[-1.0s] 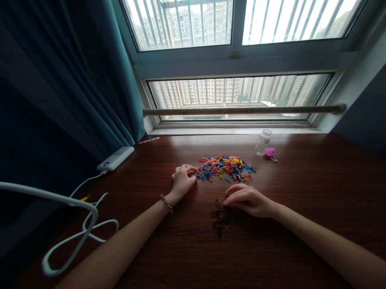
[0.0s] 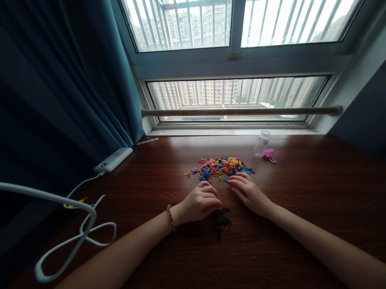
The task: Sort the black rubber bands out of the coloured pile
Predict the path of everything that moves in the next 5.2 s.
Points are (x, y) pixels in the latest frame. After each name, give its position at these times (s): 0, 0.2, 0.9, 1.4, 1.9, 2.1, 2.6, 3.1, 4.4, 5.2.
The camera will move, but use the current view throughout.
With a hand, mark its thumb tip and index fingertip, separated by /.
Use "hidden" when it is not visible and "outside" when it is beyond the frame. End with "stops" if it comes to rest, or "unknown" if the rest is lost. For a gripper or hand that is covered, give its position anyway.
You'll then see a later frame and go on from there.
left hand: (219, 207)/(223, 208) (211, 189)/(215, 185) (199, 179)/(200, 172) (195, 177)/(198, 173) (194, 171)/(196, 170) (194, 168)/(196, 168) (196, 167)/(202, 170) (202, 176)/(203, 176) (200, 173)/(199, 179) (209, 185)/(211, 184)
right hand: (235, 189)/(228, 183) (238, 184)/(234, 178) (240, 182)/(237, 174) (240, 182)/(238, 173) (240, 182)/(236, 173) (240, 182)/(236, 174) (241, 181)/(235, 177) (241, 182)/(233, 177) (235, 199)/(227, 188) (243, 177)/(236, 177)

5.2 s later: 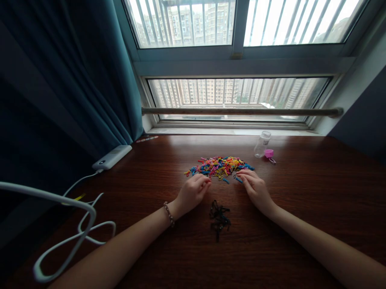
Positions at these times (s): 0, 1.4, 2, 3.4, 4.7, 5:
left hand: (209, 184)/(210, 184) (202, 177)/(205, 176) (214, 202)/(220, 194) (215, 197)/(222, 192) (219, 218)/(226, 216) (213, 195)/(219, 192)
right hand: (243, 177)/(236, 177) (233, 204)/(224, 202) (236, 191)/(226, 184) (235, 200)/(219, 191) (237, 191)/(225, 184) (237, 192)/(224, 185)

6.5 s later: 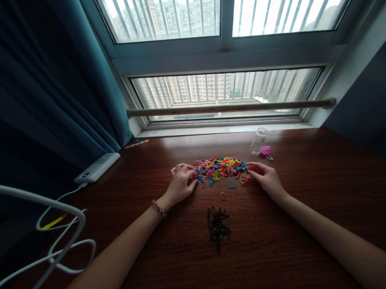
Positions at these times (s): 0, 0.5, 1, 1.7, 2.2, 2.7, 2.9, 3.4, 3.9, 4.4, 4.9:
black rubber band: hidden (244, 170) (245, 167) (218, 227) hidden hidden hidden hidden hidden hidden hidden
black rubber band: hidden hidden hidden hidden hidden hidden hidden hidden hidden (211, 182) (204, 177)
left hand: (197, 180)/(196, 179) (194, 176)/(195, 178) (191, 170)/(191, 174) (192, 171)/(192, 175) (218, 217)/(216, 210) (212, 198)/(217, 192) (212, 196)/(217, 192) (204, 183)/(208, 179) (207, 187)/(213, 186) (207, 188)/(213, 186) (202, 182)/(205, 181)
right hand: (248, 171)/(246, 165) (246, 173)/(244, 169) (247, 171)/(244, 168) (226, 227)/(219, 230) (233, 201)/(225, 202) (225, 187)/(215, 185) (220, 184)/(211, 182) (225, 180)/(217, 179) (224, 180)/(218, 180) (229, 171)/(222, 170) (228, 172)/(230, 170)

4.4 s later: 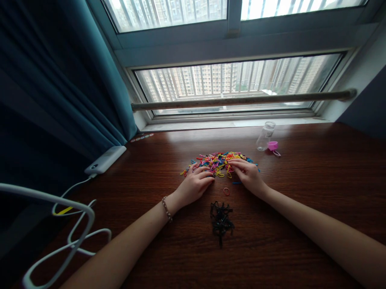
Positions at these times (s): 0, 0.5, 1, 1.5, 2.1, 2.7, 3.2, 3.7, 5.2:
black rubber band: (214, 177) (207, 172) (230, 211) hidden hidden hidden hidden hidden hidden
left hand: (210, 182)/(216, 181) (206, 177)/(209, 175) (228, 215)/(230, 211) (198, 170)/(204, 161) (191, 166)/(193, 160) (192, 170)/(201, 166) (191, 171)/(201, 167) (193, 166)/(195, 165) (203, 170)/(201, 162)
right hand: (233, 166)/(226, 165) (232, 167)/(234, 165) (234, 166)/(231, 166) (222, 186)/(217, 180) (226, 177)/(219, 176) (226, 178)/(221, 178) (227, 178)/(222, 179) (226, 179)/(224, 177) (222, 176)/(220, 174)

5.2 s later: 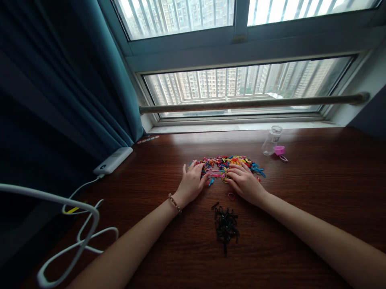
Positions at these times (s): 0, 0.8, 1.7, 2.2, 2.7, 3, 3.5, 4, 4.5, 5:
left hand: (208, 174)/(206, 165) (197, 167)/(200, 164) (198, 171)/(205, 166) (199, 171)/(204, 168) (197, 168)/(197, 167) (206, 173)/(203, 169) (223, 196)/(225, 196) (198, 169)/(201, 169) (195, 170)/(194, 163) (205, 177)/(213, 167)
right hand: (227, 180)/(225, 178) (232, 175)/(228, 176) (230, 169)/(222, 167) (228, 172)/(221, 171) (234, 166)/(228, 162) (225, 172)/(221, 170) (228, 165)/(225, 164) (224, 189)/(223, 189) (222, 177)/(213, 164) (226, 172)/(217, 160)

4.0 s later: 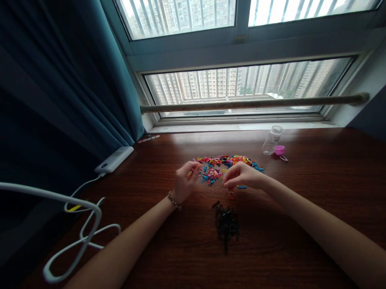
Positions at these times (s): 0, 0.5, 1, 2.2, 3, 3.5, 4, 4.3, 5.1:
black rubber band: hidden hidden hidden (222, 170) (223, 177) (221, 206) hidden hidden hidden
left hand: (199, 168)/(202, 168) (195, 169)/(195, 162) (206, 176)/(214, 166) (207, 177)/(209, 170) (200, 166)/(200, 167) (199, 167)/(202, 166) (212, 180)/(217, 180) (220, 216)/(236, 211) (197, 175)/(207, 170)
right hand: (225, 188)/(224, 188) (222, 176)/(214, 163) (227, 171)/(218, 160) (229, 169)/(223, 170) (228, 173)/(224, 177) (226, 200)/(224, 205) (230, 168)/(224, 170) (220, 187)/(210, 186) (226, 173)/(217, 170)

